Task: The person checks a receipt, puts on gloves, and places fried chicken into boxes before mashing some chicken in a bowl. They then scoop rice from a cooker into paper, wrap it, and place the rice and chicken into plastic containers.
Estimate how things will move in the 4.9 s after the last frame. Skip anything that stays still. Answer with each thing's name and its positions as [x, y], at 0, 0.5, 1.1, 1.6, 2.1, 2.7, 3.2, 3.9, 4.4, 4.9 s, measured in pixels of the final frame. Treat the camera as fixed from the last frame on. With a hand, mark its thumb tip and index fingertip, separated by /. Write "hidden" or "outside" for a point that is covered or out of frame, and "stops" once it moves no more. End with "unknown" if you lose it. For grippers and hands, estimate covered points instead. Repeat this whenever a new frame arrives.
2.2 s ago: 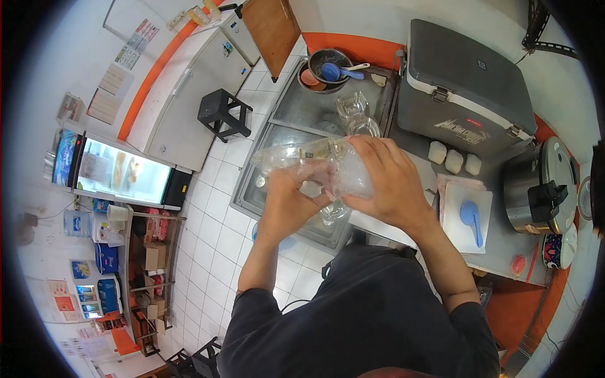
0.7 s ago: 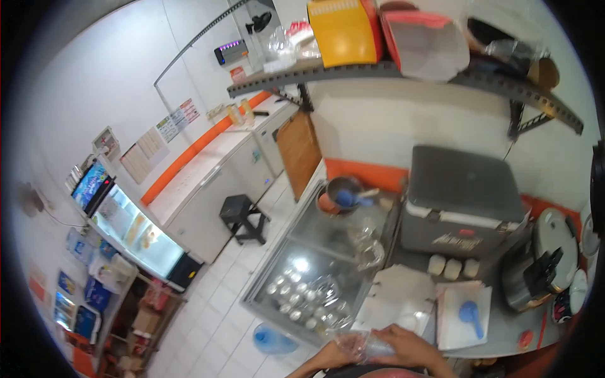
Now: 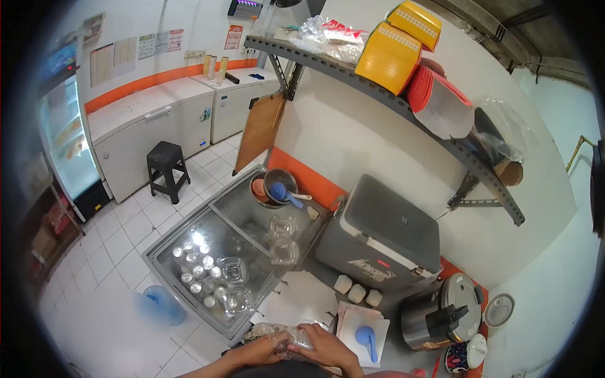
clear plastic sleeve of containers: [284, 336] [294, 346] [321, 358] [323, 367] [292, 366] [262, 296] [347, 23] [345, 28] [345, 28] hidden
small clear plastic piece: hidden hidden hidden hidden hidden [174, 315] [160, 288] [153, 278] [155, 275] [162, 280]
left hand: [287, 353]/[290, 341] [289, 359]/[289, 351] [320, 367]/[318, 356] [330, 373]/[328, 365] [303, 367]/[301, 361] [173, 304]/[172, 310] [160, 266]/[158, 275] [150, 262]/[149, 271] [152, 257]/[151, 267] [162, 268]/[159, 268]
right hand: [292, 349]/[301, 327] [309, 362]/[316, 339] [336, 370]/[342, 348] [340, 376]/[343, 361] [304, 376]/[308, 354] [271, 320]/[266, 298] [328, 28]/[360, 23] [299, 49]/[318, 49] [299, 44]/[318, 43] [296, 8]/[306, 16]

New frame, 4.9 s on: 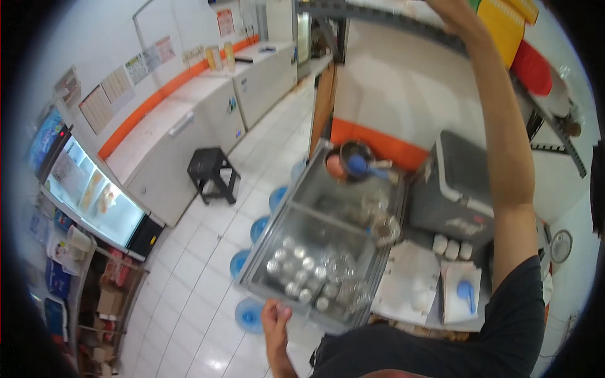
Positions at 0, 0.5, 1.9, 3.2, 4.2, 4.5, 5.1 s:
small clear plastic piece: [291, 321] [321, 312] [322, 324] [325, 330] [314, 333] [319, 320] [302, 338]
paper-wrapped rice ball: [440, 245] [440, 245] [436, 241] [339, 265] stops
paper-wrapped rice ball: [453, 249] [453, 249] [453, 249] [432, 243] [360, 289] stops
paper-wrapped rice ball: [465, 251] [465, 251] [465, 251] [465, 251] [461, 247] [425, 251] [351, 277]
left hand: [287, 309]/[280, 310] [320, 320]/[303, 287] [326, 311]/[327, 309] [323, 311]/[322, 315] [316, 315]/[313, 316] [324, 305]/[320, 304] [307, 324]/[305, 322]
right hand: outside [334, 329]/[321, 310] [432, 241]/[445, 234] [427, 247]/[439, 236] [454, 249]/[467, 244] [420, 256]/[429, 242] [371, 254]/[383, 244]

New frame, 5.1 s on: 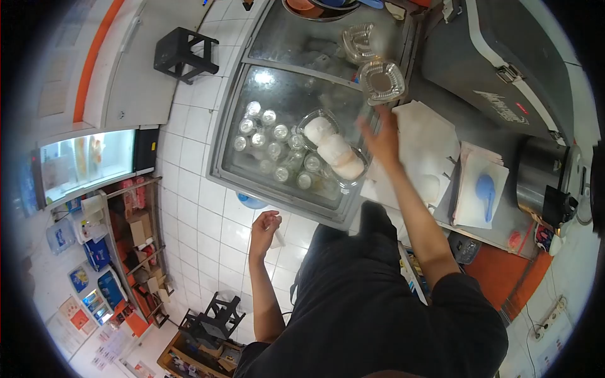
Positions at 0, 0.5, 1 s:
left hand: [280, 218]/[279, 214] [272, 217]/[271, 213] [264, 210]/[268, 204]
right hand: [358, 122]/[378, 105] [395, 93]/[400, 84] unknown

